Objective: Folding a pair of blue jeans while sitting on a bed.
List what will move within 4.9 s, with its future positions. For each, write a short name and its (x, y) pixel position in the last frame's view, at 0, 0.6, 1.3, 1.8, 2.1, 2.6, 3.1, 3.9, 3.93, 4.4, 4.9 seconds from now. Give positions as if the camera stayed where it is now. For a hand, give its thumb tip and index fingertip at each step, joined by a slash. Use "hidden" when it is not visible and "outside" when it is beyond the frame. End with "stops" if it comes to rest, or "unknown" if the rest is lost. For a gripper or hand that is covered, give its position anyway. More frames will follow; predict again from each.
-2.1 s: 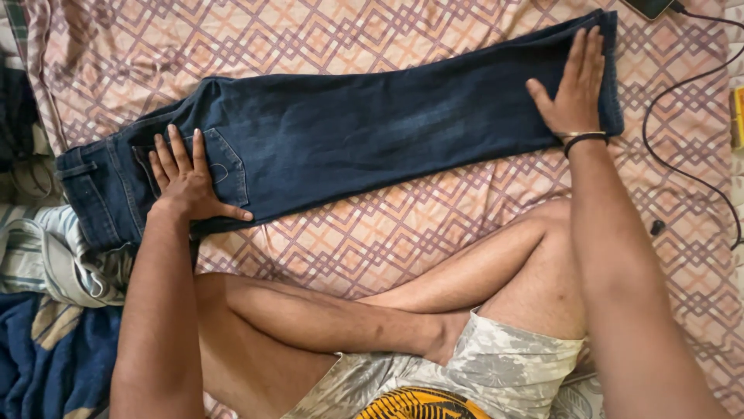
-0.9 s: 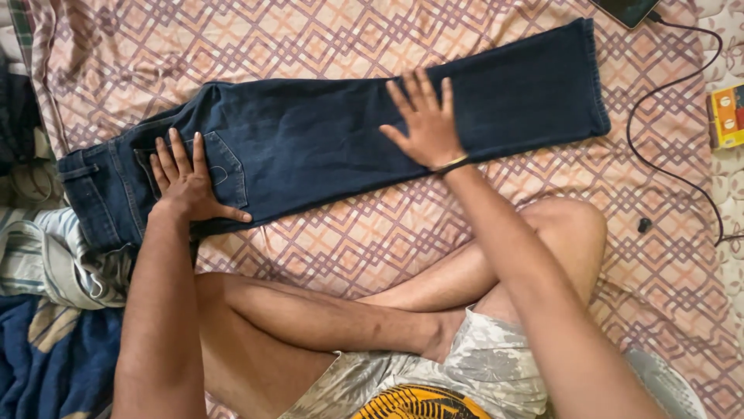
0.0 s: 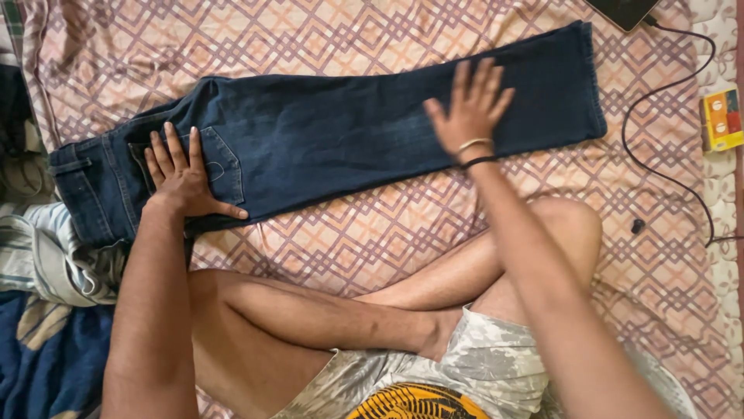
left hand: (245, 218)/(189, 128) (245, 218)/(189, 128) (246, 195)/(190, 125) (358, 157)/(339, 112) (279, 161)/(251, 113) (234, 164)/(186, 121) (231, 157)/(186, 116) (230, 154)/(185, 112) (230, 153)/(183, 111) (231, 155)/(190, 124) (229, 152)/(185, 115)
right hand: (428, 102)/(466, 62) (298, 154)/(294, 108) (348, 121)/(368, 76) stops

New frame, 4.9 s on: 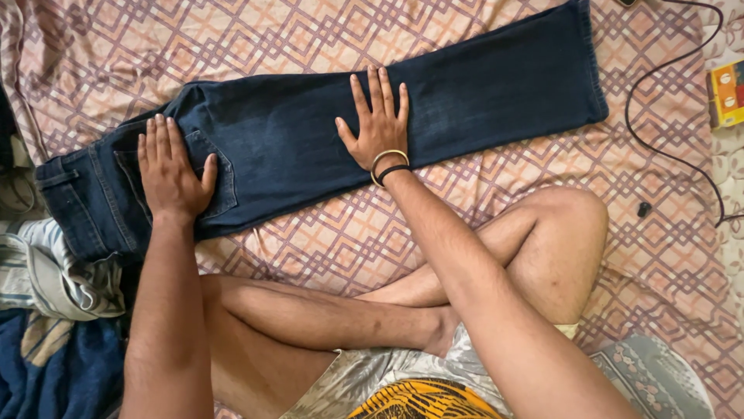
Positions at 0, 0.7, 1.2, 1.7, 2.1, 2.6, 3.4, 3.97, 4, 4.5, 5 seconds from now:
right hand: (338, 119)/(354, 72) (338, 119)/(353, 72) (339, 119)/(355, 72) (340, 119)/(355, 72) (339, 118)/(355, 72) (339, 118)/(355, 72) (340, 118)/(355, 73) (339, 119)/(355, 73) (339, 119)/(355, 73) (349, 133)/(354, 82) (489, 85)/(517, 43)

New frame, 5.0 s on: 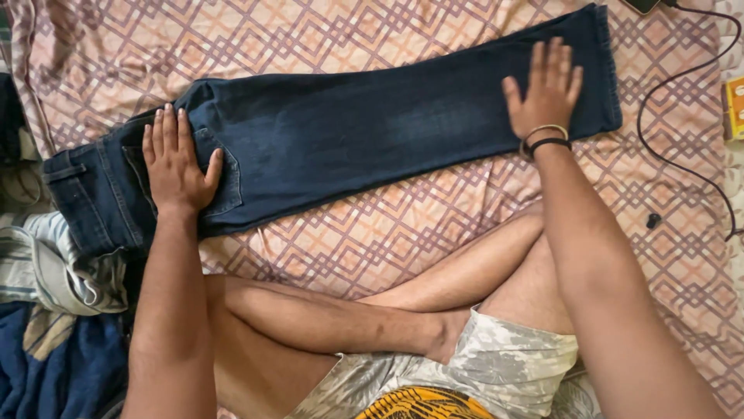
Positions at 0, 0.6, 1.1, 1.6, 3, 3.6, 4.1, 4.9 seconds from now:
left hand: (220, 150)/(177, 109) (221, 147)/(177, 108) (221, 146)/(177, 106) (222, 145)/(178, 105) (220, 144)/(177, 104) (345, 146)/(320, 95) (278, 130)/(240, 85) (295, 132)/(261, 87)
right hand: (498, 85)/(528, 43) (415, 88)/(458, 53) (368, 103)/(398, 58) stops

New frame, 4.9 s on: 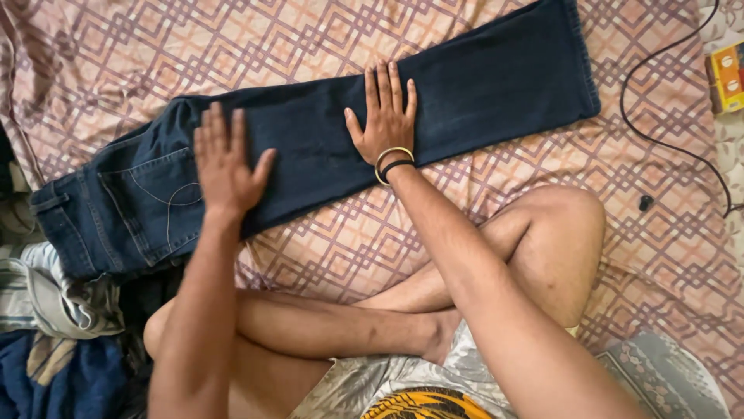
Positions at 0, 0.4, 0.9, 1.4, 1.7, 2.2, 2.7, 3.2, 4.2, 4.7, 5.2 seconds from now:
left hand: (276, 150)/(239, 110) (317, 147)/(269, 112) (302, 165)/(273, 123) (287, 156)/(251, 120) stops
right hand: (348, 110)/(371, 64) (349, 110)/(370, 65) (349, 110)/(372, 64) (351, 111)/(373, 65) (350, 111)/(373, 66) (350, 111)/(372, 66) (352, 111)/(373, 66) (351, 112)/(373, 67) (483, 67)/(508, 21) (483, 70)/(515, 29) (503, 43)/(551, 9)

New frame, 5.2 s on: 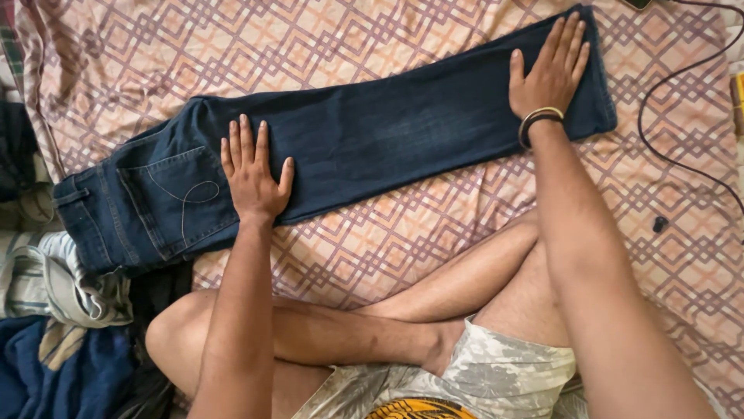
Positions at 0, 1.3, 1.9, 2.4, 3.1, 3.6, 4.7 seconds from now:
dark blue jeans: (334, 147) (334, 158) (330, 160) (330, 198) (327, 159) (331, 163) (335, 163)
left hand: (291, 159)/(262, 122) (212, 253)/(230, 206) (150, 249)/(151, 222) unknown
right hand: (518, 50)/(570, 16) (584, 120)/(632, 99) (649, 99)/(662, 82) (729, 66)/(722, 56) (594, 61)/(614, 51) (604, 48)/(623, 44) (527, 75)/(567, 39)

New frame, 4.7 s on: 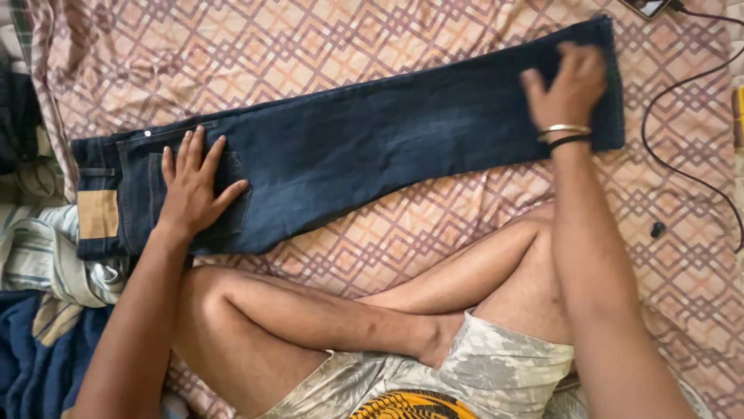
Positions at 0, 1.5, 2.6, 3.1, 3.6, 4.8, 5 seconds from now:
left hand: (241, 183)/(218, 138) (242, 160)/(210, 119) stops
right hand: (531, 77)/(571, 44) (496, 78)/(539, 37) (406, 140)/(411, 92) (519, 74)/(559, 41) (345, 155)/(355, 107) (516, 80)/(554, 49) (516, 80)/(553, 49)

